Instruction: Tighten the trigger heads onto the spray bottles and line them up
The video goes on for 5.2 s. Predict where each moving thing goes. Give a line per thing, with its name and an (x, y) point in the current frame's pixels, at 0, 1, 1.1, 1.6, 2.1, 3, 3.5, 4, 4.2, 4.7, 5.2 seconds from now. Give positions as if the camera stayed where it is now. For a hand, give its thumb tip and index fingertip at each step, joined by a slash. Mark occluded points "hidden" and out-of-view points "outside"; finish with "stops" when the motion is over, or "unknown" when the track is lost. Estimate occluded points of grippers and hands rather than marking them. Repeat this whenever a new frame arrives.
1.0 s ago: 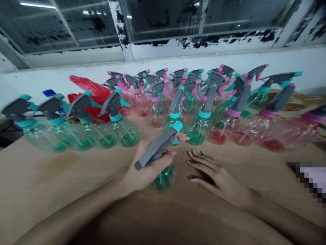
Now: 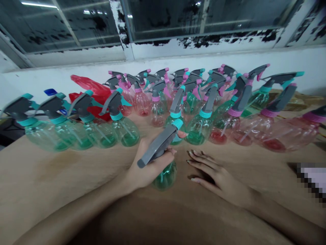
left hand: (173, 149)/(180, 132) (174, 150)/(184, 139) (173, 151)/(182, 139) (175, 149)/(183, 137) (175, 150)/(183, 136) (173, 154)/(187, 139) (172, 154)/(189, 137) stops

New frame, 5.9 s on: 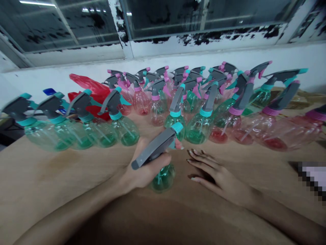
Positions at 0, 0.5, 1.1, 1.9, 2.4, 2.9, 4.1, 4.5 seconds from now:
left hand: (170, 154)/(180, 149) (172, 151)/(184, 137) (172, 151)/(184, 135) (173, 150)/(184, 136) (178, 149)/(182, 135) (178, 146)/(178, 150) (175, 145)/(180, 131) (180, 148)/(178, 139)
right hand: (196, 179)/(189, 161) (197, 179)/(189, 161) (196, 179)/(188, 161) (197, 179)/(188, 161) (196, 178)/(188, 161) (197, 179)/(188, 161) (196, 179)/(188, 161) (188, 183)/(184, 157)

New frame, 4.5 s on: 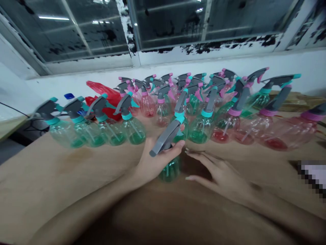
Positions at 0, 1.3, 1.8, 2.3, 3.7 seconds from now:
green spray bottle with grey and teal trigger: (169, 157) (154, 126) stops
green spray bottle with grey and teal trigger: (180, 119) (180, 119) (180, 119) (180, 119) (176, 143)
left hand: (183, 142)/(182, 136) (140, 167)/(142, 160) (142, 167)/(146, 161) (147, 162)/(149, 155) (179, 148)/(165, 119)
right hand: (191, 176)/(187, 153) (144, 132)/(161, 118) (142, 132)/(161, 114) (148, 130)/(158, 114) unknown

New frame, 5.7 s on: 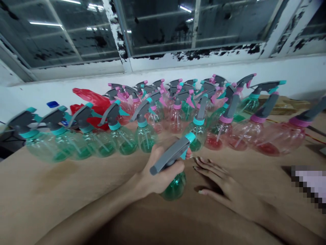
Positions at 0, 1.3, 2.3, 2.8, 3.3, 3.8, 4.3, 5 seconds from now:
left hand: (181, 161)/(191, 158) (183, 157)/(193, 145) (183, 157)/(193, 149) (180, 159)/(190, 155) unknown

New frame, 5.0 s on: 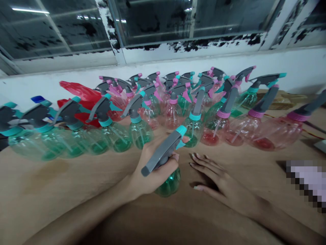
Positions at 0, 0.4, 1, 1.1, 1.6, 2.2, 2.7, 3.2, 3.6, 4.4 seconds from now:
left hand: (176, 155)/(190, 149) (176, 155)/(189, 147) (173, 160)/(186, 152) (172, 160)/(185, 154) (175, 155)/(189, 147) (175, 156)/(188, 145) (176, 155)/(189, 146) (176, 156)/(190, 145) (177, 155)/(189, 146) (173, 158)/(185, 153)

